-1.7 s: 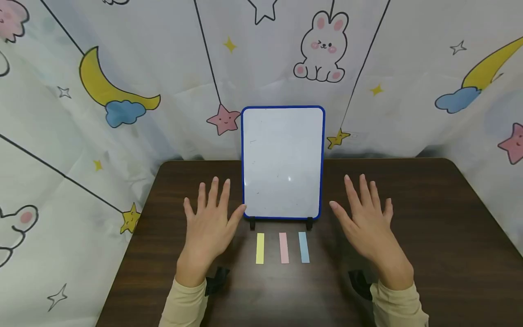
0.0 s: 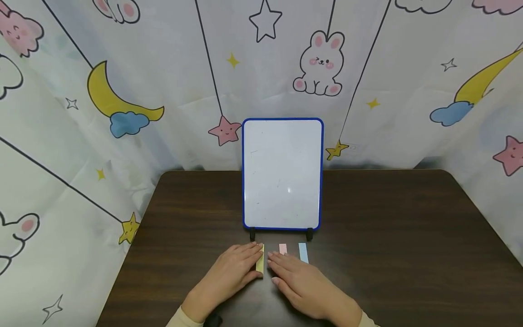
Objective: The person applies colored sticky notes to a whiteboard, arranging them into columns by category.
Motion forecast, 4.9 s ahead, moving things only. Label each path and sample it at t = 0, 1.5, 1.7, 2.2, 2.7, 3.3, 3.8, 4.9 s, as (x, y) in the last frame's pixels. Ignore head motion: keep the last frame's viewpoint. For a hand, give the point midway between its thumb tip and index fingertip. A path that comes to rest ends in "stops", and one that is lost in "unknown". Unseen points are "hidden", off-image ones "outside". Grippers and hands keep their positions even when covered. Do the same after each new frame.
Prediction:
right hand: (271, 271) (266, 280) (266, 280) (267, 278) (266, 278) (263, 279) stops

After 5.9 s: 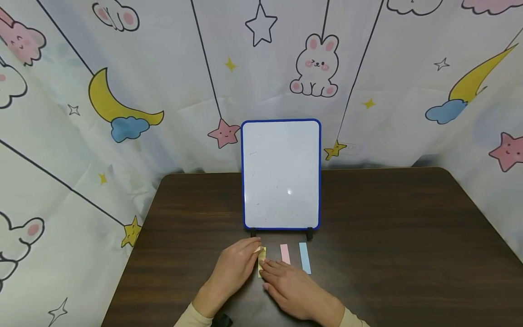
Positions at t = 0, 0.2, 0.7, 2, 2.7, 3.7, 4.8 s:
yellow sticky note: (258, 250) (258, 248) (256, 245) (252, 231) (250, 209) (244, 177) (252, 169)
left hand: (263, 249) (261, 248) (259, 245) (254, 232) (251, 207) (245, 174) (252, 167)

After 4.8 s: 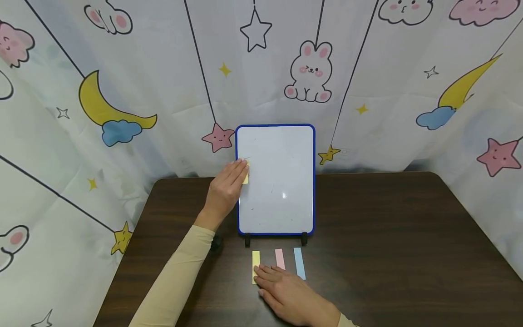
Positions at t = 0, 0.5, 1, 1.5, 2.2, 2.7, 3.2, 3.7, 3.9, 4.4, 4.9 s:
left hand: (246, 171) (247, 173) (247, 175) (248, 175) (248, 177) (248, 177) (249, 177) (250, 178) (250, 179) (251, 183) (251, 188)

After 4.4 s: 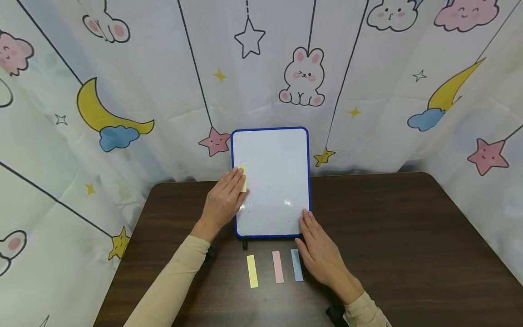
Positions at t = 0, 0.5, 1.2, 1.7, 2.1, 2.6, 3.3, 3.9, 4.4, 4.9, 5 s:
left hand: (247, 185) (248, 190) (246, 189) (247, 190) (241, 201) (237, 223) (251, 264) (254, 272) stops
right hand: (300, 230) (300, 230) (301, 229) (301, 228) (298, 231) (287, 242) (271, 267) (261, 283) (258, 290) stops

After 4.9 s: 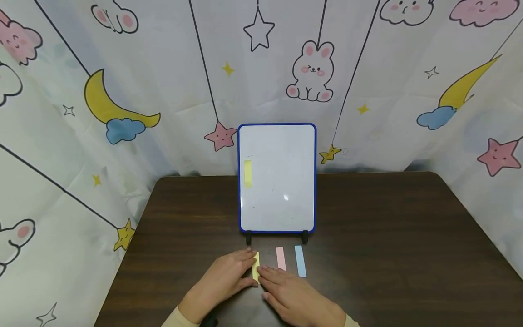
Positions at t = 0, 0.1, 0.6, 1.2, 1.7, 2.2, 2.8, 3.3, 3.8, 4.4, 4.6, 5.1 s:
yellow sticky note: (256, 267) (256, 267) (256, 263) (256, 262) (257, 261) (257, 259) (256, 257) (254, 255) (252, 251) (250, 247) (252, 249) (252, 244)
left hand: (258, 272) (258, 272) (258, 267) (257, 266) (259, 264) (259, 263) (259, 260) (257, 254) (256, 250) (255, 246) stops

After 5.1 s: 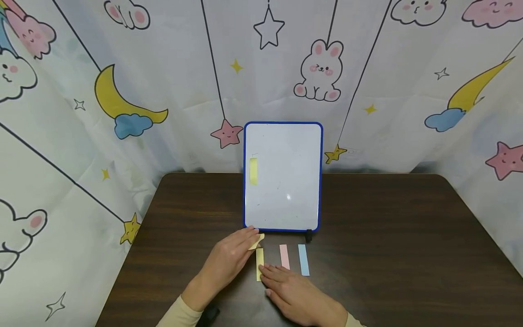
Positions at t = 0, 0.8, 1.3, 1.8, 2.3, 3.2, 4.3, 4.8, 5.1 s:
yellow sticky note: (257, 242) (250, 227) (249, 217) (251, 206) stops
left hand: (259, 244) (250, 227) (249, 217) (252, 205) (254, 202) (254, 205) stops

